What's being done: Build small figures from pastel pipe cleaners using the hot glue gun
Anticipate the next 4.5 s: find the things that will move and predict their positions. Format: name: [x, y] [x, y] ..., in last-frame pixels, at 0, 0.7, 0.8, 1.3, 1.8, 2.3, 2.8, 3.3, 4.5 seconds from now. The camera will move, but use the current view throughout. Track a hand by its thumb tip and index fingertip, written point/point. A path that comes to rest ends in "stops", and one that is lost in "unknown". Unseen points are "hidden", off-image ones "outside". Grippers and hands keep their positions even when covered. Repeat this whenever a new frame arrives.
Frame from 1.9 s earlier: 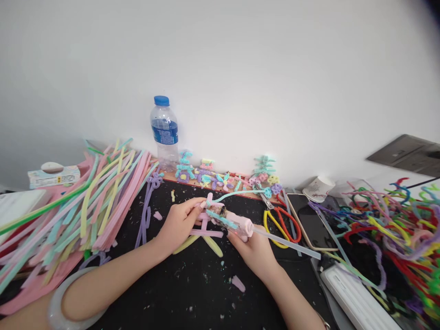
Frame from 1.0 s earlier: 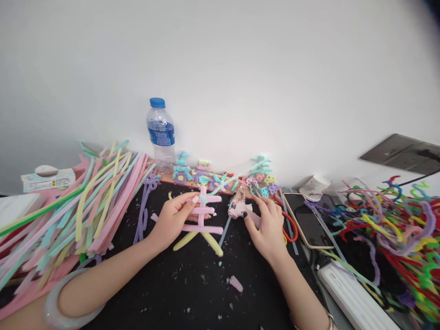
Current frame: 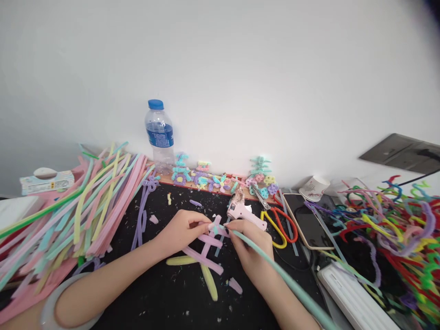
pink, yellow and mint pipe cleaner figure: [208, 246] [208, 237] [208, 235] [214, 227] [215, 223] [214, 220] [213, 219] [213, 219] [220, 206]
left hand: [212, 225]/[215, 231] [211, 219]/[213, 226] [211, 219]/[213, 226] [211, 216]/[214, 215] [211, 214]/[214, 214] [210, 212]/[211, 215] [207, 211]/[211, 208] [210, 211]/[211, 211] [204, 205]/[206, 202]
right hand: [233, 230]/[226, 230] [214, 243]/[208, 240] [213, 241]/[207, 240] [222, 236]/[215, 236] [221, 239]/[214, 237] [220, 236]/[213, 235] [219, 234]/[214, 234] [220, 234]/[215, 233] [227, 236]/[220, 239]

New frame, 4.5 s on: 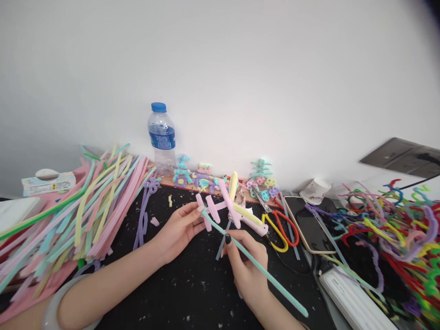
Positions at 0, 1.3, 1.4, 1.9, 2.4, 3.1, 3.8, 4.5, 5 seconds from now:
pink, yellow and mint pipe cleaner figure: [221, 209] [226, 268] [226, 267] [224, 258] [222, 251] [217, 238] [217, 232] stops
left hand: [205, 207]/[207, 205] [220, 248]/[220, 244] [221, 246]/[219, 248] [218, 235]/[210, 237] [215, 232]/[207, 234] [210, 218]/[202, 225] [202, 202]/[207, 210] [204, 205]/[205, 207] [217, 227]/[219, 215]
right hand: [228, 240]/[222, 242] [229, 227]/[232, 227] [231, 226]/[234, 226] [233, 227]/[237, 229] [232, 237]/[232, 244] [229, 243]/[224, 247] [228, 237]/[222, 240] [233, 225]/[230, 228] [228, 230]/[226, 236]

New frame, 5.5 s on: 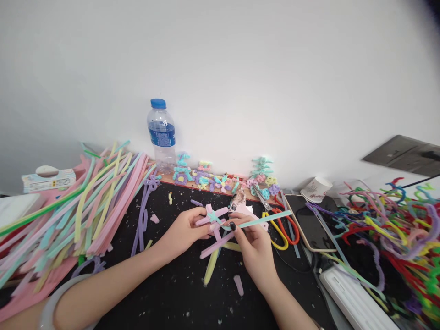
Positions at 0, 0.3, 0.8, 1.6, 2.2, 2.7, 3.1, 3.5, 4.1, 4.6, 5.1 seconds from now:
pink hot glue gun: [242, 210] [242, 210] [243, 210] [238, 220] [237, 219] [239, 218] [238, 219] [236, 220] [253, 211] stops
pink, yellow and mint pipe cleaner figure: [216, 232] [216, 230] [204, 204] [206, 208] [206, 210] [207, 209] [206, 210] [205, 209] [204, 205] [211, 214] [221, 237]
left hand: [217, 226]/[217, 220] [216, 223]/[217, 219] [200, 200]/[199, 197] [205, 205]/[203, 204] [206, 209]/[206, 209] [208, 208]/[208, 206] [207, 206]/[205, 205] [206, 205]/[205, 205] [200, 200]/[198, 199] [206, 207]/[206, 204] [220, 231]/[220, 224]
right hand: [234, 225]/[229, 225] [240, 219]/[237, 215] [252, 222]/[250, 205] [235, 230]/[229, 223] [235, 228]/[230, 225] [235, 228]/[229, 219] [235, 229]/[229, 222] [234, 229]/[228, 223] [247, 218]/[244, 215] [251, 216]/[254, 197] [228, 226]/[223, 231]

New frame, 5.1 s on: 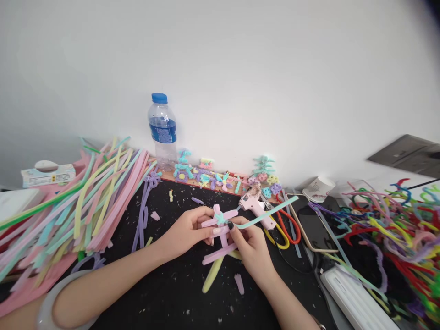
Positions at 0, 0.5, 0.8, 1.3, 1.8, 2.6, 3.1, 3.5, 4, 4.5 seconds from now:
pink, yellow and mint pipe cleaner figure: [222, 236] [223, 235] [231, 228] [232, 228] [225, 234] [216, 224] stops
left hand: [221, 230]/[221, 223] [219, 220]/[223, 221] [201, 196]/[206, 200] [210, 206]/[212, 218] [224, 232]/[232, 222] [216, 220]/[223, 216] [215, 220]/[222, 217] [216, 218]/[222, 217] stops
right hand: [230, 225]/[224, 230] [231, 224]/[227, 229] [240, 219]/[234, 222] [242, 218]/[237, 220] [233, 226]/[227, 232] [235, 230]/[228, 229] [232, 233]/[227, 235] [226, 239]/[221, 238] [222, 238]/[218, 237] [224, 236]/[218, 236]

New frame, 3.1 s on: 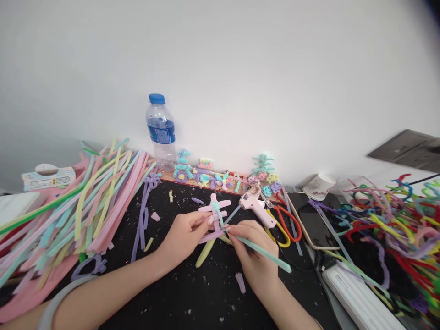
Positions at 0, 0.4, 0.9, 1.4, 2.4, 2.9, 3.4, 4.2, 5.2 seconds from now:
pink, yellow and mint pipe cleaner figure: [216, 224] [215, 223] [215, 223] [215, 222] [215, 222] [214, 220] [221, 226] [226, 238] [235, 232]
left hand: [215, 220]/[222, 217] [216, 218]/[222, 216] [217, 219]/[223, 216] [217, 217]/[223, 216] [218, 221]/[222, 216] [215, 218]/[219, 209] [218, 221]/[223, 212] [223, 230]/[228, 235] [211, 213]/[210, 203]
right hand: [232, 232]/[227, 234] [226, 238]/[221, 237] [223, 237]/[218, 237] [224, 235]/[219, 235] [217, 241]/[216, 232] [235, 232]/[229, 220] [236, 217]/[231, 221] [218, 247]/[212, 238] [232, 238]/[227, 234]

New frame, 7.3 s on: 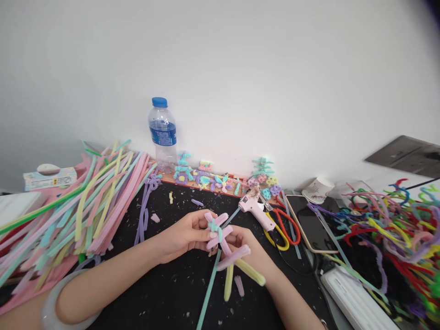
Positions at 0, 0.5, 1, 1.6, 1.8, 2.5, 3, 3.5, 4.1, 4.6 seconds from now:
pink, yellow and mint pipe cleaner figure: [225, 247] [226, 236] [226, 234] [226, 230] [225, 231] [230, 220] [221, 228] [220, 227] [214, 211] [205, 197]
short pink pipe cleaner scrap: [239, 285] [276, 319] [272, 319] stops
left hand: [220, 234]/[220, 227] [215, 226]/[216, 220] [219, 226]/[216, 221] [218, 224]/[217, 216] [219, 226]/[216, 216] [213, 214]/[219, 211] [212, 211]/[219, 214] [217, 224]/[216, 221] [209, 210]/[208, 207] [199, 197]/[198, 193]
right hand: [216, 250]/[211, 247] [226, 240]/[225, 245] [229, 242]/[227, 243] [232, 237]/[227, 237] [231, 238]/[227, 240] [234, 225]/[234, 232] [238, 225]/[229, 224] [236, 227]/[227, 224] [264, 216]/[266, 198] [262, 218]/[263, 202]

